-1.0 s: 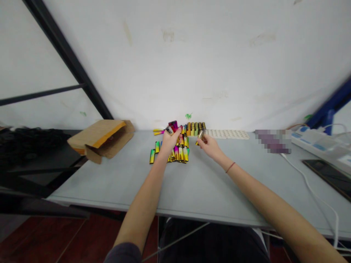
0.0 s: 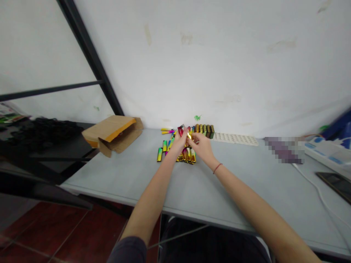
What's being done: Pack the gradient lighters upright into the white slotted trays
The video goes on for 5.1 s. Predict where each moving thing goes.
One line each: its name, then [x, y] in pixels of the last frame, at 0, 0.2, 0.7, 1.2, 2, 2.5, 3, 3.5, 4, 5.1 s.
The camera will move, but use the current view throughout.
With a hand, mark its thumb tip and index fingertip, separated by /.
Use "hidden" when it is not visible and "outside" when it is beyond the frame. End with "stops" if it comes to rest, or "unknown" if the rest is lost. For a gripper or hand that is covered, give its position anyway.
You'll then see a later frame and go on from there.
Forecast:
magenta-gold gradient lighter: hidden hidden hidden [199, 130] [198, 143] hidden hidden hidden [203, 144] [203, 144]
left hand: [190, 125]/[187, 131] [187, 127]/[181, 131] [185, 125]/[182, 130] [191, 127]/[190, 131] [183, 124]/[183, 130] [185, 123]/[187, 127] [164, 135]/[166, 136] [170, 135]/[170, 136] [169, 135]/[169, 134] [227, 175]/[227, 164]
right hand: [189, 139]/[188, 140] [193, 140]/[194, 144] [185, 140]/[185, 140] [197, 136]/[199, 137] [198, 144]/[200, 147] [186, 133]/[185, 136] [190, 142]/[187, 143] [191, 138]/[189, 139] [206, 152]/[206, 146] [226, 158]/[229, 150]

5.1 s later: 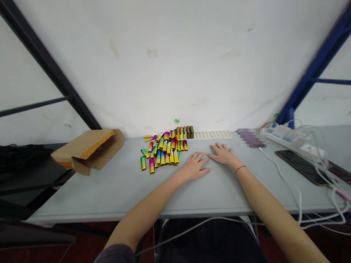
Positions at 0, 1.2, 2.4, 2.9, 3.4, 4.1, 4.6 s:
white slotted tray: [222, 134] [220, 144] [213, 149] [213, 149] [209, 154] [208, 155] [206, 155]
left hand: [209, 170]/[209, 160] [208, 171]/[207, 162] [177, 157]/[175, 152] [186, 141]/[187, 142] [189, 137]/[190, 142] [181, 138]/[182, 151] [178, 139]/[182, 150]
right hand: [208, 154]/[210, 147] [217, 148]/[217, 150] [214, 155]/[216, 147] [214, 155]/[216, 147] [212, 160]/[208, 150] unknown

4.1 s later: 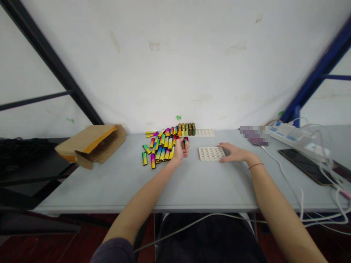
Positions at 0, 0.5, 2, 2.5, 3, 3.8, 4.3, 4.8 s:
silver-gold gradient lighter: [184, 143] [183, 143] [215, 143] stops
left hand: [182, 135]/[183, 148] [180, 136]/[183, 146] [215, 143]/[215, 144] [212, 143]/[211, 141] [185, 153]/[184, 155] [180, 139]/[183, 150] [178, 137]/[184, 151] [181, 139]/[185, 152]

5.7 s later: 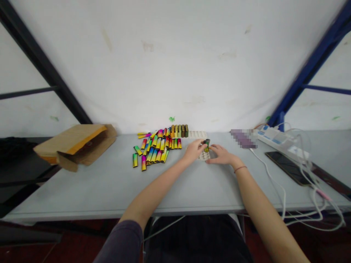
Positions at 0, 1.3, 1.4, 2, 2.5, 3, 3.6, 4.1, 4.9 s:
magenta-gold gradient lighter: [179, 143] [179, 143] [182, 145] [185, 144] [185, 137] [186, 138] [184, 142] [181, 142] [182, 140]
left hand: [205, 146]/[206, 143] [181, 143]/[181, 146] [183, 143]/[182, 147] [184, 146]/[184, 147] [185, 138]/[186, 134] [183, 130]/[189, 134] [182, 133]/[185, 142] [179, 134]/[182, 142] [176, 129]/[184, 140]

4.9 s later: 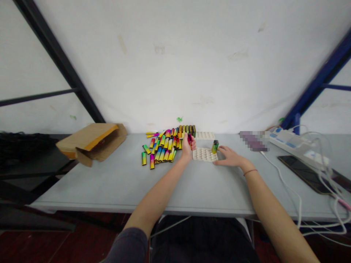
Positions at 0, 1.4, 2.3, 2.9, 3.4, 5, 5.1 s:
magenta-gold gradient lighter: [190, 140] [211, 149] stops
red-gold gradient lighter: hidden hidden hidden [177, 141] [179, 142] [190, 142] [191, 142]
left hand: [185, 128]/[192, 140] [213, 151]/[213, 148] [191, 139]/[190, 143] [178, 140]/[174, 139] [179, 142]/[177, 140] [189, 132]/[190, 142] [189, 133]/[192, 141]

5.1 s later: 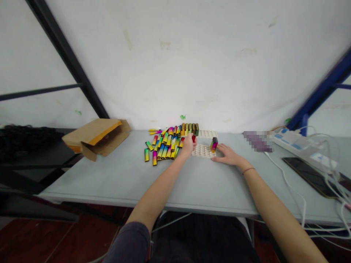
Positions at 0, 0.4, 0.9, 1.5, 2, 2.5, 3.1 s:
red-gold gradient lighter: [194, 140] [193, 139] [195, 139] [213, 148] stops
left hand: [192, 131]/[194, 139] [190, 130]/[194, 139] [195, 131]/[198, 138] [212, 146]/[213, 144] [213, 148]/[215, 145] [196, 140]/[196, 139] [190, 142]/[189, 142]

